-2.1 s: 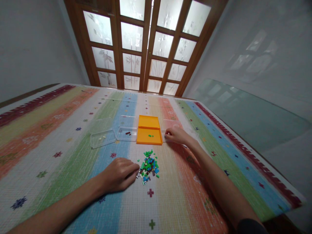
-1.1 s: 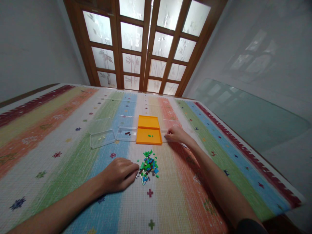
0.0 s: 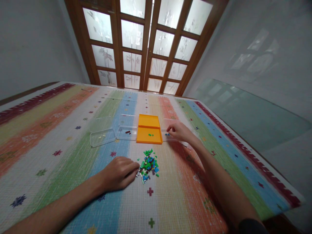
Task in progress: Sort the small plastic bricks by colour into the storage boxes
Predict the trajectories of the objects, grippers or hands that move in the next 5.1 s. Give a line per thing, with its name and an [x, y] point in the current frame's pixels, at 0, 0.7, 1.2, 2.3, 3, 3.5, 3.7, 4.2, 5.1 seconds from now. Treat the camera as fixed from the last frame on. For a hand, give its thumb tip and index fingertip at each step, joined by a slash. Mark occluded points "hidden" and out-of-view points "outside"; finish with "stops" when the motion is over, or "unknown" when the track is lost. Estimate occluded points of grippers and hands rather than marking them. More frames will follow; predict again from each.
small blue brick: hidden hidden [152, 157] [171, 133] [171, 136] stops
small green brick: hidden hidden hidden hidden hidden [151, 152] [150, 151] [152, 145] [156, 139]
right hand: [170, 132]/[167, 133] [156, 158]/[150, 158] [155, 158]/[151, 159] [173, 133]/[170, 135] [174, 133]/[171, 135] [156, 152]/[149, 152] [154, 152]/[149, 152] [155, 145]/[153, 146] [160, 141]/[157, 142]

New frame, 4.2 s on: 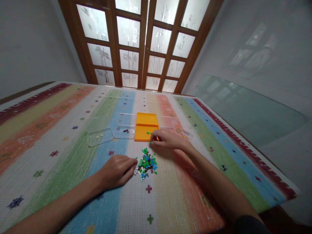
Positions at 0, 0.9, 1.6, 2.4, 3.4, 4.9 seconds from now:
small green brick: [151, 143] [154, 137] stops
small green brick: hidden hidden [152, 143] [153, 133] hidden hidden
small green brick: hidden hidden hidden hidden [149, 148] [153, 135]
left hand: [135, 166]/[137, 166] [136, 166]/[137, 167] [136, 166]/[138, 167] [136, 166]/[137, 167] [136, 164]/[139, 158] [136, 163]/[138, 160]
right hand: [153, 143]/[152, 144] [158, 139]/[155, 140] [158, 144]/[153, 145] [156, 134]/[154, 136] [153, 148]/[151, 150] [157, 138]/[152, 138]

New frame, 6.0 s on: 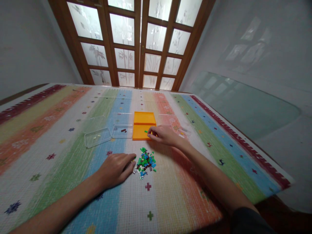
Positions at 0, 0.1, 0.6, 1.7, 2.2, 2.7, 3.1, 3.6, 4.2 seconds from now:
small green brick: hidden hidden hidden [144, 148] [149, 137] [148, 133] hidden hidden hidden
small white brick: hidden hidden hidden hidden hidden hidden [132, 160] [132, 161] [108, 135]
left hand: [135, 163]/[137, 159] [135, 162]/[137, 159] [134, 163]/[137, 159] [134, 163]/[137, 159] [134, 163]/[137, 159] [134, 163]/[137, 159] [133, 164]/[134, 162] [133, 163]/[132, 164] [108, 136]/[108, 135]
right hand: [149, 136]/[148, 136] [152, 132]/[151, 133] [151, 132]/[150, 133] [148, 149]/[145, 149] [151, 139]/[148, 138] [153, 134]/[148, 131] [150, 144]/[145, 144] [157, 149]/[153, 150] [157, 151]/[152, 152]

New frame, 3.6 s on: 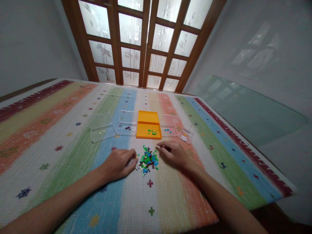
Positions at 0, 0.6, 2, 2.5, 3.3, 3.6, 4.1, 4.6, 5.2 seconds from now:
small white brick: [136, 158] [114, 131] hidden hidden hidden hidden hidden hidden hidden
small yellow brick: hidden hidden hidden [144, 160] [187, 134] stops
left hand: [137, 160]/[135, 160] [114, 132]/[114, 131] [134, 158]/[135, 158] [139, 157]/[140, 162] [135, 169]/[140, 166] [135, 168]/[139, 166] [135, 166]/[140, 165] [137, 164]/[139, 165] [140, 158]/[139, 161]
right hand: [160, 148]/[156, 149] [160, 150]/[155, 151] [159, 151]/[154, 152] [147, 162]/[142, 160] [187, 134]/[186, 135] [188, 133]/[187, 135] [159, 152]/[161, 158] [158, 153]/[160, 158] [150, 162]/[147, 158]

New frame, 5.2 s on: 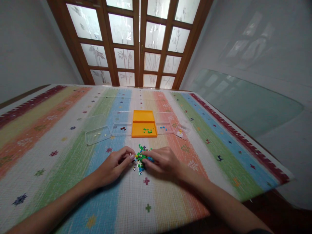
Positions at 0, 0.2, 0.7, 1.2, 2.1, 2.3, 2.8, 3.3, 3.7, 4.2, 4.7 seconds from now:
small pale pink brick: [133, 157] [135, 161] [173, 127] [182, 130] hidden hidden hidden hidden hidden hidden hidden
left hand: [134, 157]/[134, 161] [137, 161]/[138, 165] [132, 170]/[134, 169] [132, 166]/[133, 169] [134, 158]/[131, 162] [135, 158]/[132, 162] [134, 168]/[140, 166] [135, 169]/[141, 167] [135, 168]/[138, 168] [138, 169]/[140, 169] [137, 170]/[143, 167]
right hand: [145, 161]/[142, 156] [142, 165]/[139, 165] [173, 128]/[172, 129] [183, 131]/[182, 132] [142, 161]/[140, 156] [141, 162]/[136, 159] [146, 166]/[140, 168] [148, 166]/[143, 168] [148, 168]/[144, 171] [146, 169]/[144, 172] [146, 168]/[142, 170]

